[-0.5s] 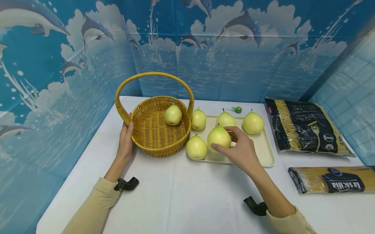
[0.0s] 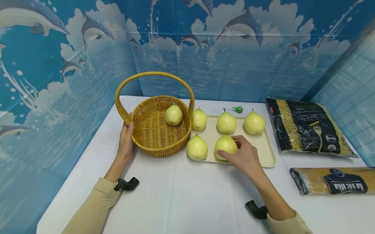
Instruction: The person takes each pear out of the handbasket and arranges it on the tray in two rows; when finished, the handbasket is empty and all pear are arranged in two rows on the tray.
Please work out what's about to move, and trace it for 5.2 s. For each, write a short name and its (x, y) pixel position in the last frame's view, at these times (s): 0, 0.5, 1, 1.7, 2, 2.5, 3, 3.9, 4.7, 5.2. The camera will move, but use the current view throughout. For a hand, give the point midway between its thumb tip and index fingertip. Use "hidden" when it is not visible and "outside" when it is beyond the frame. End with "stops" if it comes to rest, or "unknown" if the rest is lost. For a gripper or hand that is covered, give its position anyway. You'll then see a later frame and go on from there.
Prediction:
right hand: (230, 145) (232, 145) (234, 144) (234, 142) (232, 135) (202, 126) (181, 118) (175, 110) (172, 115) (175, 116)

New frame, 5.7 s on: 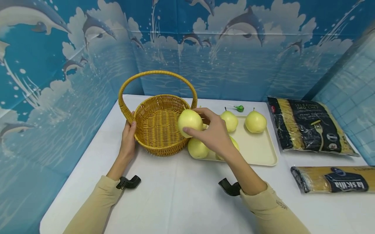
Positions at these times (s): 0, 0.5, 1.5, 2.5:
yellow-green pear: (190, 123) (230, 128) (260, 150) (260, 151)
right hand: (194, 119) (236, 124) (266, 145) (271, 132)

